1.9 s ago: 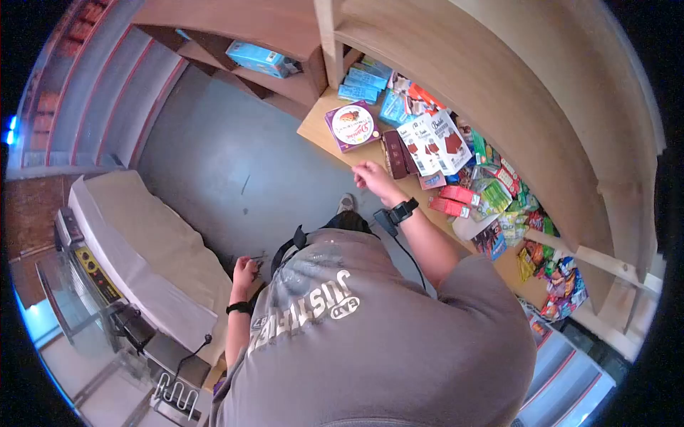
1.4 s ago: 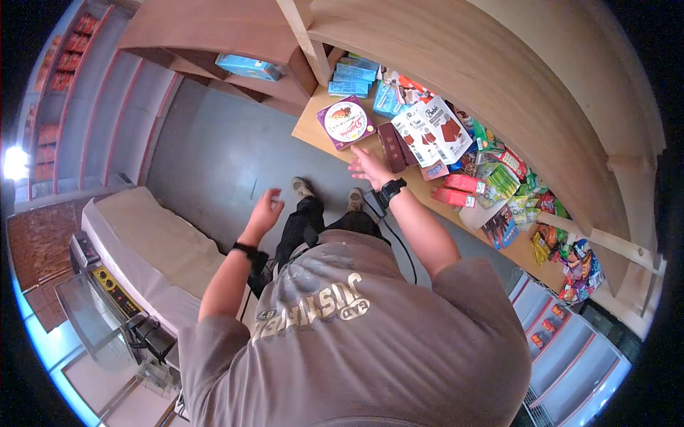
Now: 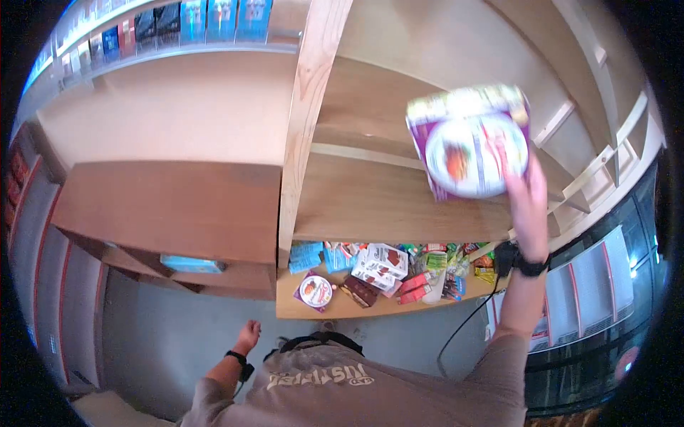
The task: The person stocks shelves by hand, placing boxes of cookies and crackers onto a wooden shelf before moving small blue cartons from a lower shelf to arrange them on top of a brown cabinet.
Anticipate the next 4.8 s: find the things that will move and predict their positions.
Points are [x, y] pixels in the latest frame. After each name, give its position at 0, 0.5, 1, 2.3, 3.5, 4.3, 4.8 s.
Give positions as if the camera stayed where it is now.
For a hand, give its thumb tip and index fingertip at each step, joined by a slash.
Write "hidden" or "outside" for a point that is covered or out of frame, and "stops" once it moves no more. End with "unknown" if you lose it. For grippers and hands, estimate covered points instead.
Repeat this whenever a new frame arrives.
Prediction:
purple Danisa cookie box: [472, 147] [369, 44] [354, 38] stops
purple Danisa cookie box: [315, 290] [315, 290] [315, 290] [315, 290] [325, 310] [451, 76] [389, 53]
left hand: [258, 323]/[258, 326] [240, 343]/[239, 344] [247, 366]/[245, 365] [297, 298]/[288, 288] [308, 316]/[306, 323] [244, 363]/[240, 363] [250, 366]/[250, 365]
right hand: [505, 170]/[508, 142] [386, 37]/[398, 32] [369, 31]/[392, 22] [340, 297]/[336, 294] [336, 310]/[335, 313] [483, 71]/[481, 61] [410, 59]/[410, 30]

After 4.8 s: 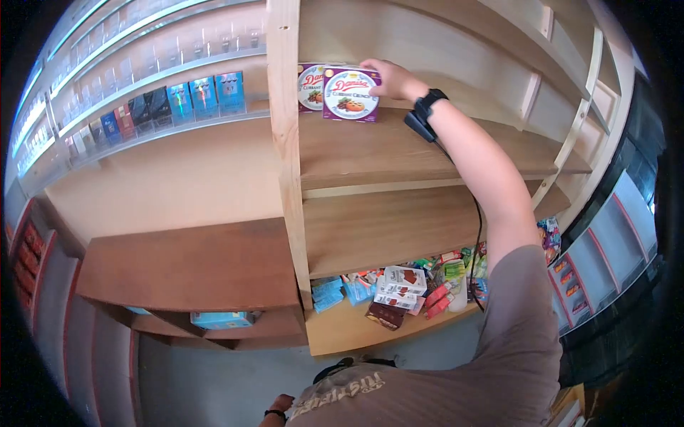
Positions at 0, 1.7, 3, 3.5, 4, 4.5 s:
purple Danisa cookie box: [351, 94] hidden [322, 94] stops
white Bebin brownie crisp box: [405, 279] [405, 279] [405, 276] [392, 290] [406, 304] [475, 236]
left hand: [294, 406]/[294, 405] [301, 403]/[300, 405] [401, 297]/[394, 297] [398, 295]/[398, 298] [424, 301]/[411, 289] [356, 261]/[343, 250]
right hand: [369, 94]/[363, 68] [438, 392]/[437, 388] [424, 275]/[429, 262] [414, 287]/[416, 277] [433, 303]/[422, 287] [496, 250]/[489, 225]

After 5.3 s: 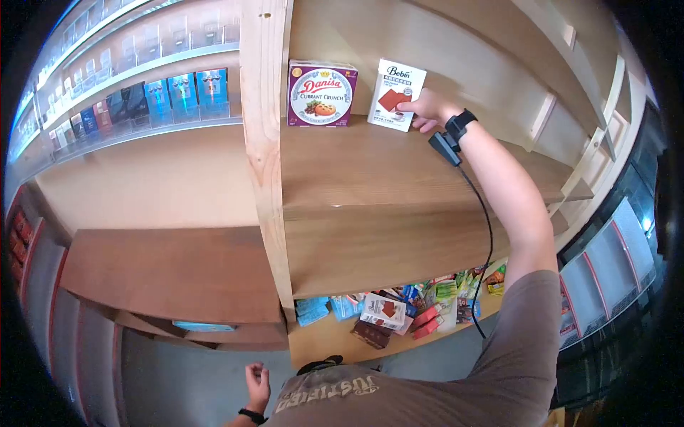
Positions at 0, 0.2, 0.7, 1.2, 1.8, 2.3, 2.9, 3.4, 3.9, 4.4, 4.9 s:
white Bebin brownie crisp box: [395, 96] [383, 93] [376, 91] hidden hidden hidden hidden [356, 84] stops
white Bebin brownie crisp box: [384, 311] [384, 311] [384, 311] [384, 311] [383, 309] [379, 309] [381, 314] [385, 319] [507, 243] [398, 103] [383, 99]
left hand: [265, 370]/[260, 366] [252, 385]/[249, 384] [256, 387]/[251, 384] [267, 404]/[266, 401] [272, 398]/[271, 399] [285, 403]/[283, 402] [293, 406]/[289, 407] [294, 403]/[288, 403] [290, 391]/[287, 391] [287, 396]/[286, 397] [285, 402]/[284, 401]
right hand: [397, 106]/[401, 105] [385, 102]/[387, 99] [380, 102]/[387, 98] [437, 217]/[427, 203] [388, 326]/[395, 302] [385, 324]/[391, 298] [385, 325]/[394, 292] [387, 321]/[394, 301] [516, 267]/[511, 225] [414, 107]/[418, 95] [392, 110]/[394, 109]

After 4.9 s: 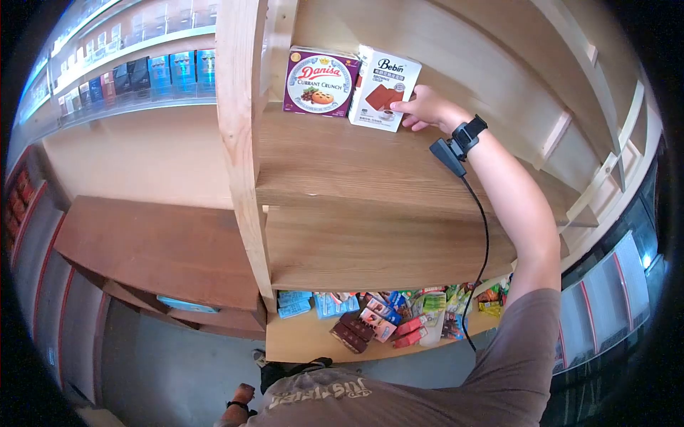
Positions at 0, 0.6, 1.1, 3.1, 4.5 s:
left hand: [255, 393]/[255, 392] [265, 371]/[261, 370] [289, 312]/[282, 295] [261, 214]/[237, 207] [271, 216]/[248, 207]
right hand: [392, 104]/[395, 104] [497, 192]/[502, 183] [508, 207]/[506, 197] [511, 208]/[508, 203] [387, 294]/[388, 301]

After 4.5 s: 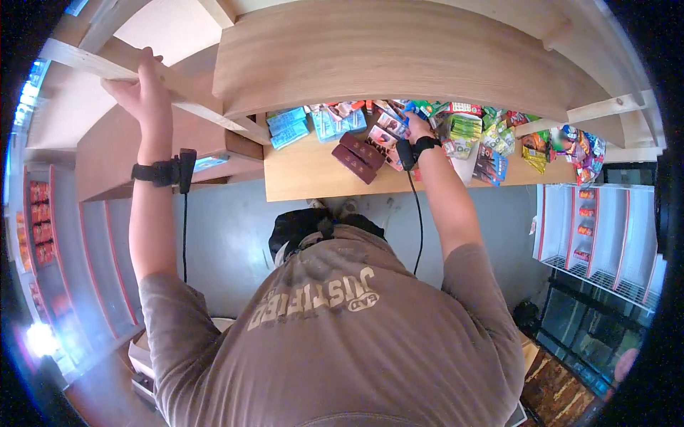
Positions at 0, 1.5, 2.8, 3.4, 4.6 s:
dark brown soda cracker box: [362, 151] [328, 111] [278, 133] [302, 118] [287, 17]
left hand: [149, 48]/[125, 56] [287, 170]/[257, 120] [271, 148]/[276, 95] [292, 129]/[288, 90] [311, 110]/[305, 70]
right hand: [403, 110]/[405, 119] [390, 169]/[374, 126] unknown

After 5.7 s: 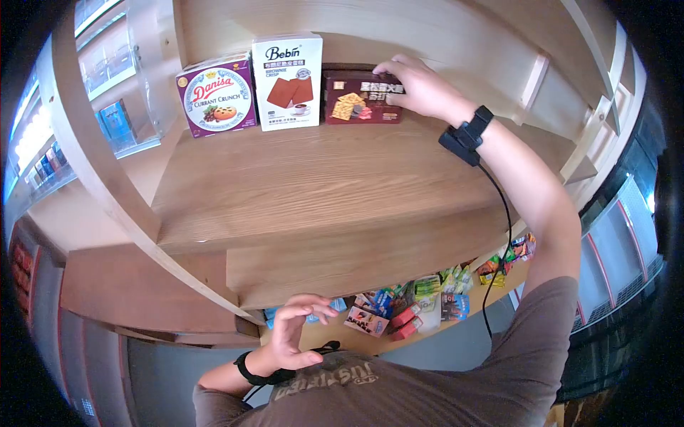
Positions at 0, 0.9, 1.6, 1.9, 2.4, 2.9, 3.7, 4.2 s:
left hand: [323, 361]/[309, 306] [331, 352]/[320, 306] [331, 341]/[329, 333] [319, 323]/[308, 308] [329, 319]/[315, 303] [285, 314]/[277, 303] [318, 306]/[312, 310] [304, 292]/[305, 295]
right hand: [391, 97]/[381, 72] [385, 93]/[379, 70] [417, 319]/[415, 313] [399, 337]/[399, 336] [410, 338]/[408, 337] [407, 348]/[405, 349] [401, 392]/[400, 393] [403, 382]/[401, 382]

